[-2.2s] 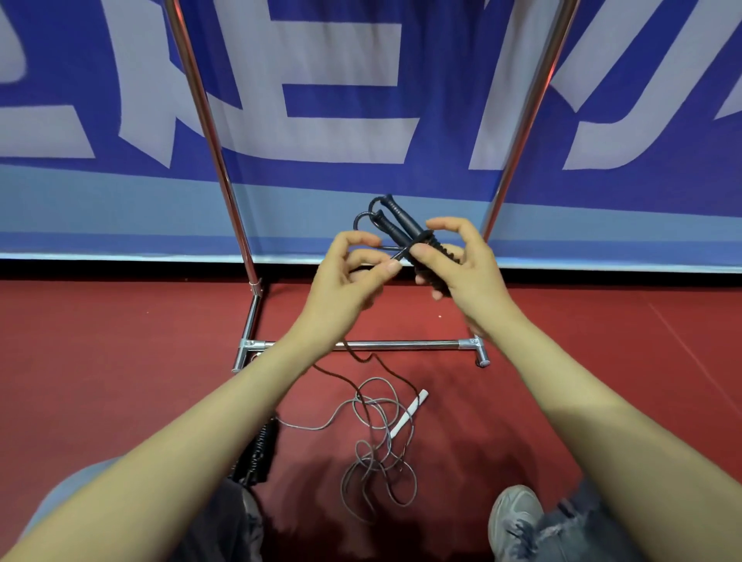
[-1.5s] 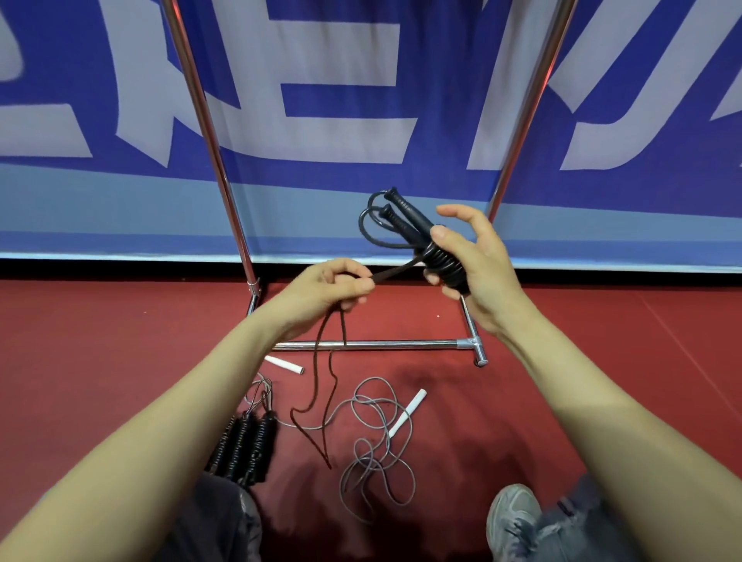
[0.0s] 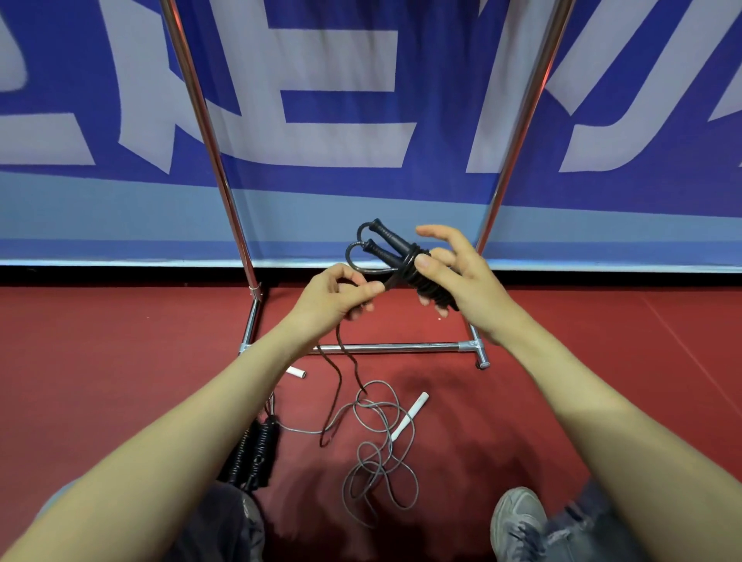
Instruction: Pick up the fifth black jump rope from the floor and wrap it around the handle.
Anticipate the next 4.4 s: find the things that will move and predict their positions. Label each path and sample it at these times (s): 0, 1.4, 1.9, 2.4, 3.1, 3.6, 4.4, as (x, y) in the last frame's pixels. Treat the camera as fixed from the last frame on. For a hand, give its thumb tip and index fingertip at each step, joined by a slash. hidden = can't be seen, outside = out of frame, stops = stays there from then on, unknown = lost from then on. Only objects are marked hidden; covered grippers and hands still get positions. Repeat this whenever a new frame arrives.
black jump rope: (413, 265) (418, 258) (386, 347) (403, 293) (418, 252) (396, 336) (425, 247)
left hand: (381, 288)/(364, 284) (379, 287)/(370, 283) (372, 330)/(362, 303) (378, 288)/(372, 273) (372, 282)/(369, 276) (383, 307)/(369, 283) (388, 276)/(383, 269)
right hand: (415, 258)/(414, 232) (417, 249)/(407, 231) (377, 353)/(371, 340) (391, 301)/(385, 274) (421, 253)/(404, 226) (386, 348)/(377, 324) (417, 253)/(415, 216)

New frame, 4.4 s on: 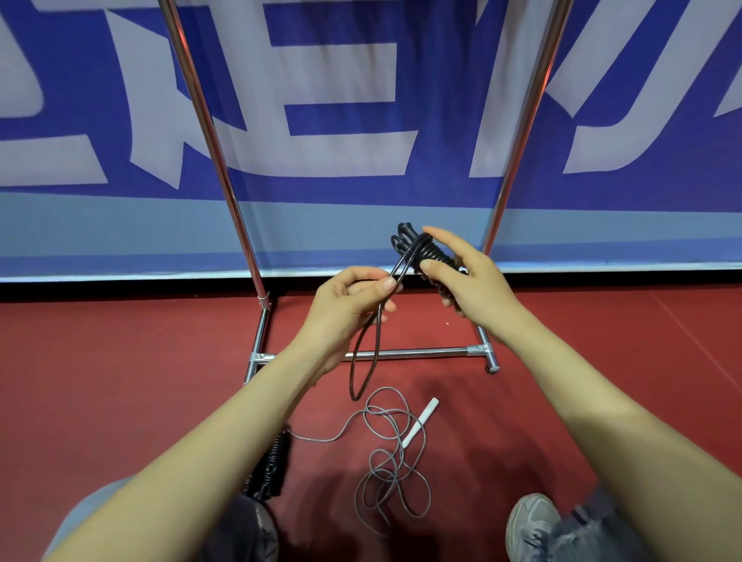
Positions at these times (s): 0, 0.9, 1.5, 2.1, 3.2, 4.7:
black jump rope: (429, 255) (402, 356) (407, 283) (405, 276) (385, 318) (347, 304)
left hand: (393, 284)/(388, 278) (374, 337)/(375, 314) (383, 288)/(366, 276) (383, 275)/(388, 277) (388, 285)/(397, 280) (353, 254)/(369, 266)
right hand: (421, 261)/(418, 225) (400, 371)/(388, 333) (399, 293)/(393, 250) (401, 293)/(396, 245) (419, 273)/(407, 268) (404, 261)/(402, 256)

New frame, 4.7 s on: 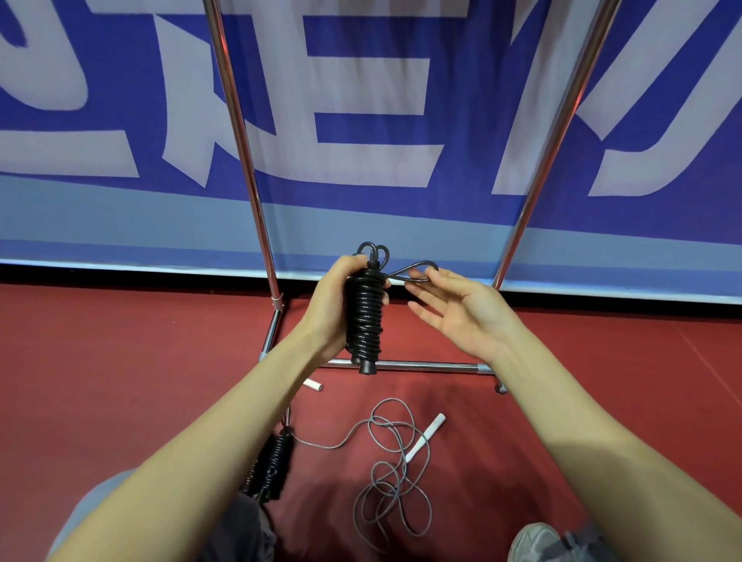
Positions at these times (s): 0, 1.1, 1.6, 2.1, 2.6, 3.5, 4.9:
black jump rope: (365, 313) (387, 281) (392, 293) (386, 288) (387, 293) (403, 300) (412, 343)
left hand: (374, 263)/(390, 277) (399, 298)/(380, 256) (404, 311)/(395, 260) (404, 293)/(386, 252) (407, 303)/(389, 252) (408, 301)/(405, 269) (432, 349)/(424, 324)
right hand: (425, 273)/(424, 268) (401, 282)/(405, 277) (404, 281)/(410, 284) (402, 274)/(405, 262) (404, 258)/(400, 282) (413, 272)/(409, 276) (434, 289)/(433, 303)

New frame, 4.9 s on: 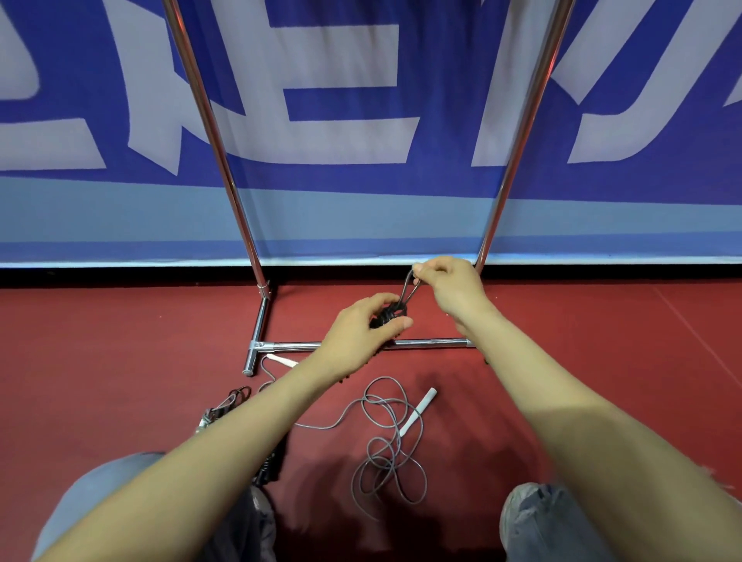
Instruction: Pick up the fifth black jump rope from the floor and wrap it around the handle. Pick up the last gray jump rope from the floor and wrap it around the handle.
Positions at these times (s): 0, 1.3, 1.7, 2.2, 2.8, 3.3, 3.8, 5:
black jump rope: (388, 316) (298, 433) (294, 448) (296, 442) (291, 453) stops
gray jump rope with white handles: (386, 433) (386, 433) (386, 433) (386, 433) (385, 434) (386, 428) (386, 428) (387, 347)
left hand: (414, 323)/(405, 300) (301, 424)/(289, 411) (294, 436)/(283, 425) (301, 432)/(290, 417) (338, 423)/(339, 409) (382, 415)/(376, 410) (320, 394)/(313, 383) (366, 336)/(365, 312)
right hand: (413, 264)/(413, 278) (305, 422)/(304, 398) (306, 435)/(299, 413) (334, 421)/(327, 403) (425, 412)/(414, 406) (434, 420)/(432, 416) (431, 416)/(428, 411) (419, 312)/(423, 311)

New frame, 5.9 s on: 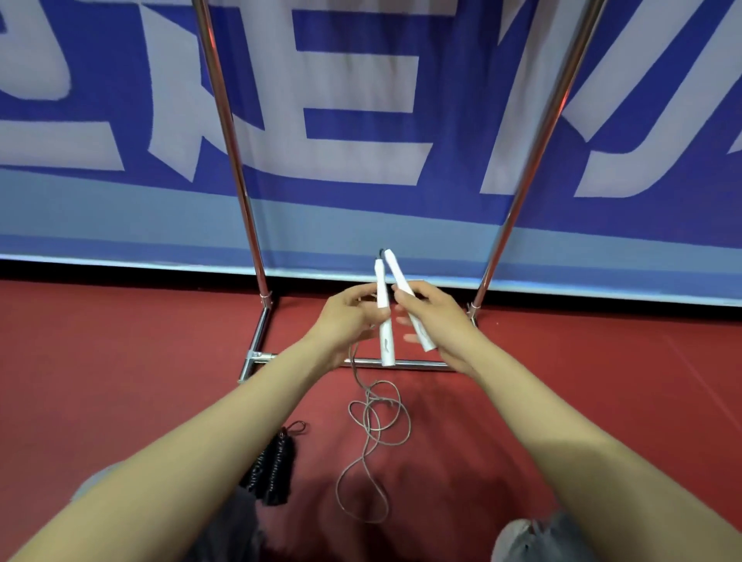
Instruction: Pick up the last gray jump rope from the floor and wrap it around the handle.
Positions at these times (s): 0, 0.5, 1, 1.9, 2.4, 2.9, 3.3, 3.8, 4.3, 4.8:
gray jump rope with white handles: (394, 311) (403, 309) (402, 323) (455, 263) (444, 272) (430, 281) (415, 279) (399, 303) (402, 291) (400, 293)
left hand: (388, 316)/(388, 292) (385, 312)/(393, 295) (370, 261)/(352, 274) (394, 286)/(392, 287) (413, 299)/(422, 290) (410, 308)/(410, 307) (395, 259)/(372, 253) (356, 268)/(334, 247) (365, 242)/(351, 241) (394, 274)/(379, 260)
right hand: (394, 293)/(389, 291) (392, 307)/(389, 280) (398, 323)/(380, 290) (437, 264)/(444, 258) (439, 258)/(433, 273) (413, 274)/(411, 282) (409, 304)/(427, 256) (399, 328)/(403, 273) (393, 316)/(411, 261) (387, 320)/(409, 261)

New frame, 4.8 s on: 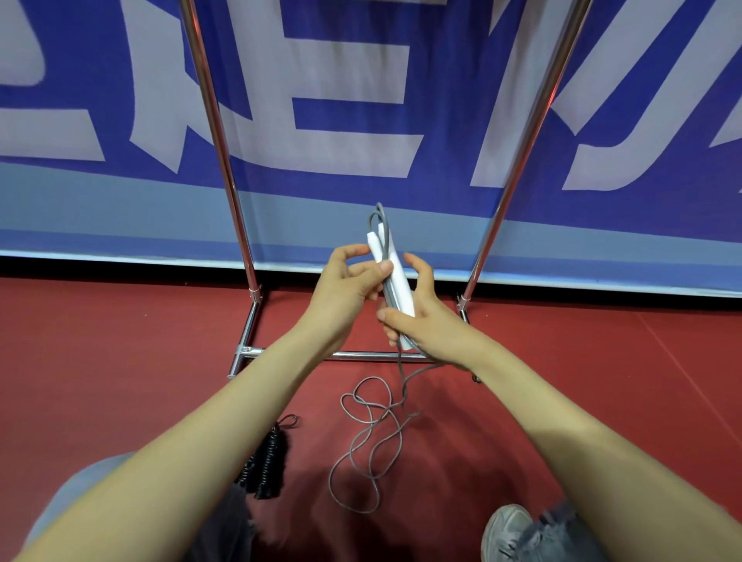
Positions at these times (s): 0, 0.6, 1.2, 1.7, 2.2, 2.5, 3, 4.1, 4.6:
gray jump rope with white handles: (393, 285) (393, 286) (385, 266) (380, 257) (379, 264) (383, 261) (419, 231) (364, 358) (392, 366)
left hand: (387, 266)/(372, 252) (389, 262)/(376, 251) (383, 256)/(359, 240) (378, 245)/(352, 233) (379, 241)/(351, 226) (383, 246)/(357, 232) (388, 243)/(407, 250) (349, 328)/(364, 317) (394, 326)/(393, 304)
right hand: (380, 312)/(402, 253) (374, 318)/(383, 257) (372, 304)/(376, 283) (371, 293)/(378, 280) (365, 299)/(356, 280) (360, 299)/(377, 265) (394, 256)/(393, 251) (382, 388)/(364, 337) (423, 387)/(412, 350)

